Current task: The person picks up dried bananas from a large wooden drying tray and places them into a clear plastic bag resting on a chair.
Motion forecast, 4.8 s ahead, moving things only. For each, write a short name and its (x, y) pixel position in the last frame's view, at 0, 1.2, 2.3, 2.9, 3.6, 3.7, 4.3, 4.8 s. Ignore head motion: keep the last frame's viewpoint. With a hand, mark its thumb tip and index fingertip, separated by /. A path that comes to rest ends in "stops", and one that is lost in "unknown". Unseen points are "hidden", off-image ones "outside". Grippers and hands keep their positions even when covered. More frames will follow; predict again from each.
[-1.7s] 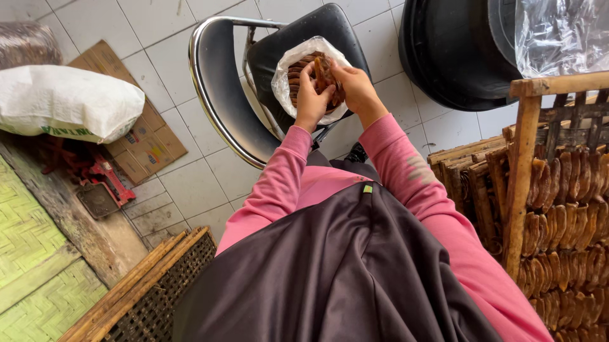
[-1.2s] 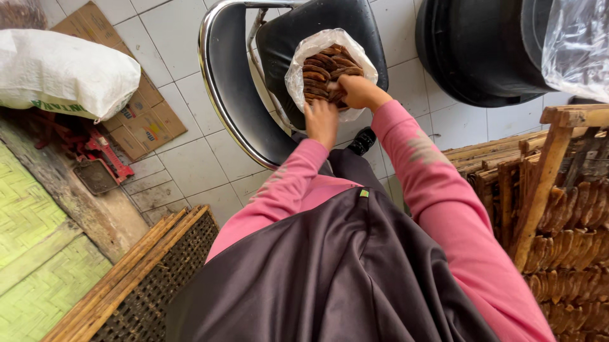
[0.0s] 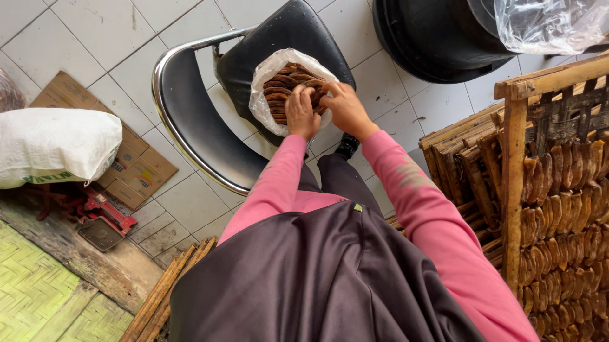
clear plastic bag of dried bananas: (293, 91) (300, 80) (298, 94) (301, 97) (316, 107) (316, 106) (302, 109) (306, 119)
left hand: (315, 115)/(311, 91) (331, 93)/(318, 73) (315, 91)/(310, 75) (316, 107)/(306, 87) (312, 97)/(310, 85) (288, 104)/(259, 94) (277, 99)/(249, 89) (282, 98)/(265, 78)
right hand: (336, 109)/(324, 103) (341, 96)/(342, 96) (329, 91)/(337, 70) (315, 70)/(313, 69) (343, 125)/(352, 123) (338, 129)/(348, 122) (337, 108)/(362, 95) (337, 100)/(347, 85)

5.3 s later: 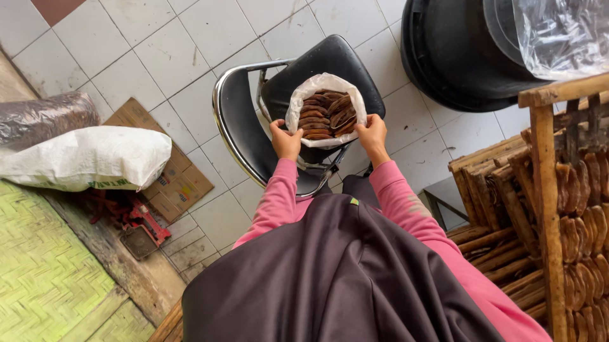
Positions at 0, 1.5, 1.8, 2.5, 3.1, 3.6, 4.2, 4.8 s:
clear plastic bag of dried bananas: (325, 111) (316, 148) (326, 150) (328, 139) (332, 139) (329, 138) (328, 147) (323, 145)
left hand: (301, 131)/(283, 125) (293, 128)/(272, 117) (291, 127)/(290, 112) (301, 153)/(283, 142) (303, 111)/(298, 94) (297, 148)/(282, 138) (313, 135)/(317, 120) (322, 135)/(314, 114)
right hand: (356, 126)/(362, 122) (332, 125)/(358, 103) (352, 122)/(350, 118) (359, 143)/(365, 142) (363, 111)/(363, 106) (363, 144)/(369, 141) (335, 140)/(330, 118) (336, 151)/(336, 131)

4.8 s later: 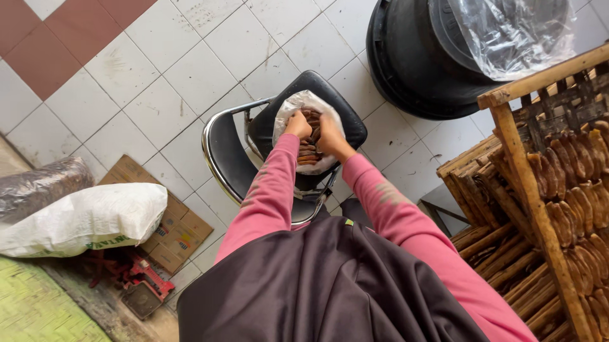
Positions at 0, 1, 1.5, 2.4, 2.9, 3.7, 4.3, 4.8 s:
clear plastic bag of dried bananas: (308, 133) (359, 128) stops
left hand: (307, 125)/(298, 108) outside outside outside outside outside outside outside
right hand: (321, 137)/(319, 119) outside outside outside outside outside outside outside

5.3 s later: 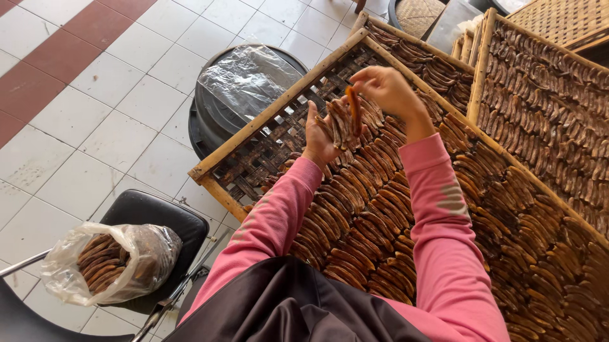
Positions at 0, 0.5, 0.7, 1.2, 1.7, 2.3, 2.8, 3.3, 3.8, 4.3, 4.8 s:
handful of dried bananas: (342, 124) (333, 122) (331, 122) (306, 146) (194, 266) (153, 329) stops
cluster of orange-brown dried bananas: (354, 110) (339, 112) (337, 113) (315, 136) (197, 253) hidden hidden hidden hidden hidden hidden
long dried banana pieces: hidden hidden (379, 109) (363, 96) (210, 186) (179, 243) (187, 240) hidden hidden hidden hidden
left hand: (307, 102)/(348, 99) (298, 106)/(337, 100) (296, 105)/(334, 97) (272, 127)/(311, 118) (158, 262)/(190, 241) outside/(140, 308) outside/(139, 308) outside/(142, 308) (111, 340)/(141, 305) stops
right hand: (358, 86)/(354, 79) (375, 108)/(372, 97) (378, 102)/(379, 98) (379, 89)/(380, 82) (215, 176)/(211, 171) (179, 244)/(174, 239) (193, 239)/(194, 237) (202, 249)/(202, 247) (195, 253)/(196, 250) (197, 251)/(182, 247) (197, 232)/(194, 229)

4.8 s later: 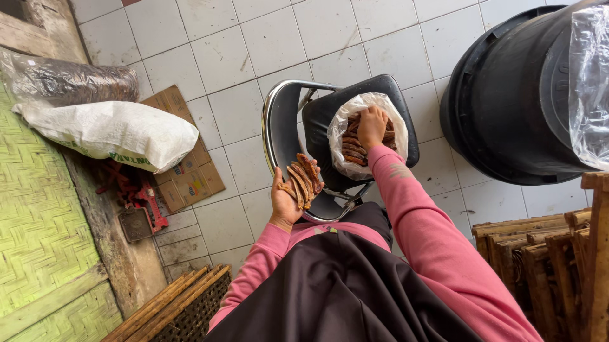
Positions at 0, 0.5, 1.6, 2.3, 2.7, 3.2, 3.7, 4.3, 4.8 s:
handful of dried bananas: (303, 181) (302, 181) (302, 174) (330, 156) (324, 159) (331, 157) (336, 157) (332, 156) (316, 154)
dried banana slice: hidden hidden hidden hidden hidden hidden (342, 150) (352, 129) (354, 127)
left hand: (276, 167)/(306, 158) (276, 164)/(308, 157) (276, 156)/(308, 149) (307, 137)/(338, 135) (303, 141)/(328, 137) (309, 138)/(336, 132) (313, 136)/(342, 130) (308, 136)/(334, 133) (292, 139)/(314, 133)
right hand: (363, 117)/(362, 112) (365, 111)/(367, 107) (359, 118)/(355, 108) (348, 140)/(347, 135) (362, 132)/(363, 128) (358, 126)/(360, 120) (345, 148)/(345, 142) (356, 133)/(356, 129) (353, 132)/(353, 128)

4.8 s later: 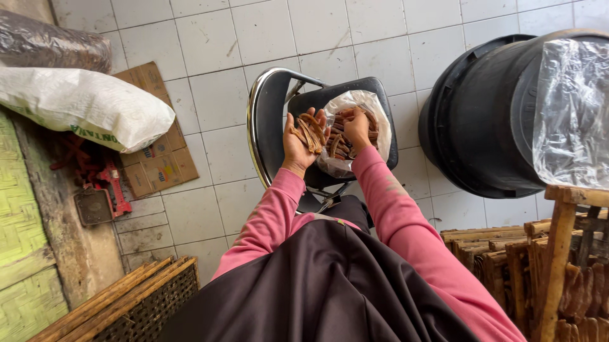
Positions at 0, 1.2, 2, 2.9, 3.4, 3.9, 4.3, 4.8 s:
left hand: (287, 114)/(311, 109) (290, 114)/(308, 116) (289, 115)/(319, 107) (287, 118)/(314, 109) (287, 114)/(317, 102) (272, 115)/(301, 106) (275, 117)/(302, 108) (287, 113)/(315, 104)
right hand: (345, 120)/(345, 116) (342, 127)/(342, 121) (341, 109)/(347, 109) (344, 117)/(350, 113) (318, 132)/(320, 129) (350, 127)/(345, 123) (337, 123)/(343, 119) (332, 118)/(335, 115)

